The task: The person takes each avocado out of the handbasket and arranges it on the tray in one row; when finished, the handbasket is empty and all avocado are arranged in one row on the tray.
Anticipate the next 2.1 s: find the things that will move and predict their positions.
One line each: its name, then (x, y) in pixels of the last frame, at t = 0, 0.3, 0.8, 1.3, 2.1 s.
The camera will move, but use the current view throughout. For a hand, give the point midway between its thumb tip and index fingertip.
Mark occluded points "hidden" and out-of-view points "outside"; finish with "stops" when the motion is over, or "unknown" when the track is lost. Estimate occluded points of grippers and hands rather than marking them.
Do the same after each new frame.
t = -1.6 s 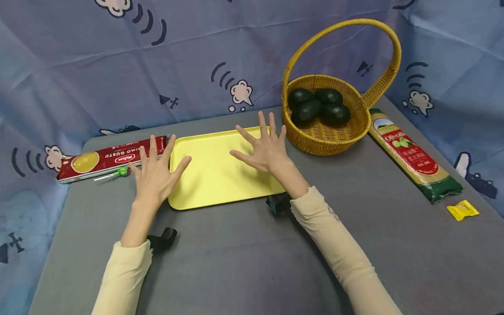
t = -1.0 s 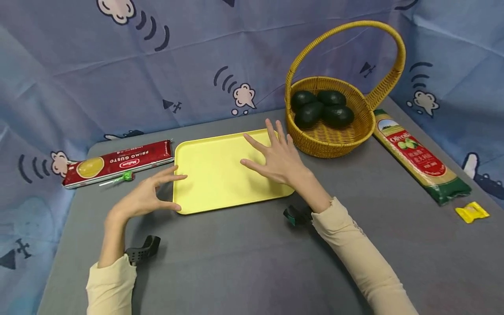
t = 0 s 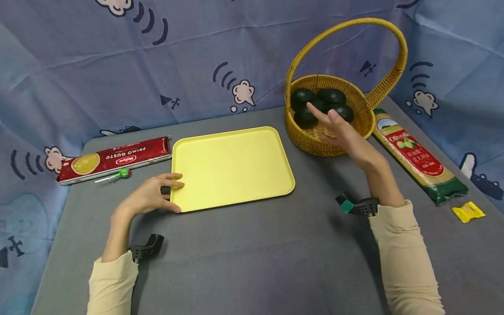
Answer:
right hand: (325, 107) (340, 100) (352, 95) (347, 99) (341, 105)

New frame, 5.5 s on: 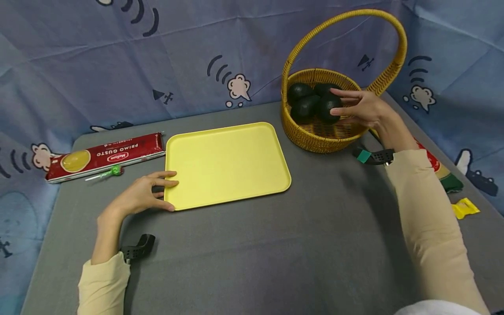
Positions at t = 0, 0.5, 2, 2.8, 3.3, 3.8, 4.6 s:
dark green avocado: (329, 108) (321, 111) (212, 136) (173, 141) (174, 140) stops
right hand: (338, 101) (335, 104) (225, 131) (182, 136) (187, 136) stops

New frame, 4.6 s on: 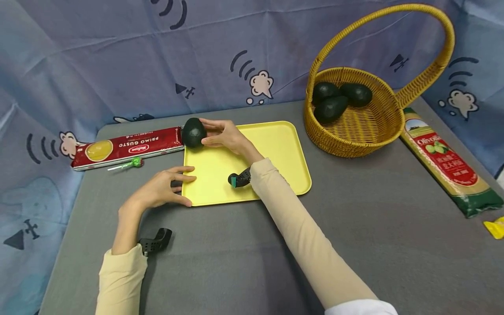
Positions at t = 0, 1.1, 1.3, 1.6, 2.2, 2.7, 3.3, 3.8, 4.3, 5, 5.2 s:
right hand: (209, 131) (212, 130) (214, 129) (224, 125) (259, 130) (315, 122) (361, 101) (350, 98) (343, 104) (338, 109) (338, 110)

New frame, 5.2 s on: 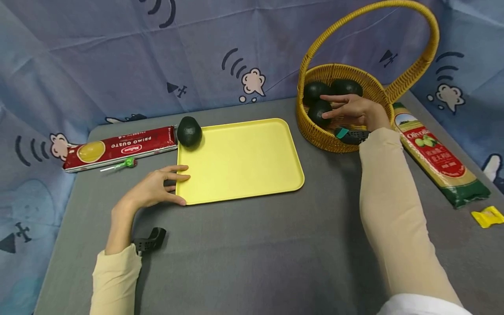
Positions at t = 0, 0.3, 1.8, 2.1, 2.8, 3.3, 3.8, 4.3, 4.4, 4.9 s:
dark green avocado: (320, 112) (320, 112) (328, 111) (329, 111) (325, 108) (291, 122) (260, 124) (247, 120) (245, 119) (232, 122)
right hand: (330, 106) (330, 108) (340, 105) (342, 106) (340, 105) (306, 120) (274, 122) (261, 117) (258, 116) (245, 118)

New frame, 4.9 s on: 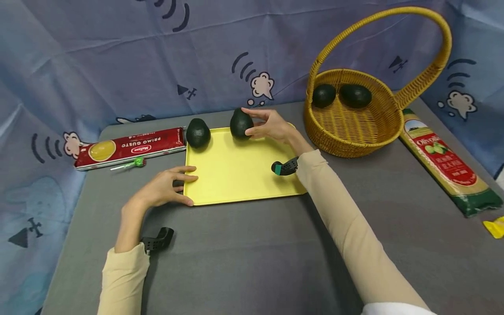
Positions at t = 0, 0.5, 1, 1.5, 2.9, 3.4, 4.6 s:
dark green avocado: (241, 124) (230, 125) (219, 129) stops
right hand: (253, 121) (241, 123) (230, 127) (229, 126) (283, 121) (334, 108) (368, 87)

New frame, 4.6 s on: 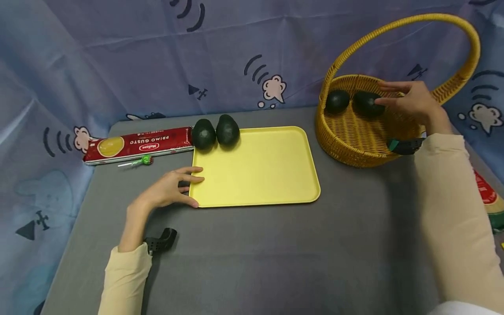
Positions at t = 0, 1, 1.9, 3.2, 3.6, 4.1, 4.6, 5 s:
dark green avocado: (368, 104) (366, 107) (361, 106) (370, 103) (368, 105) (369, 111) (362, 122) (332, 131)
right hand: (386, 93) (380, 99) (371, 99) (382, 97) (381, 100) (381, 107) (377, 118) (346, 129)

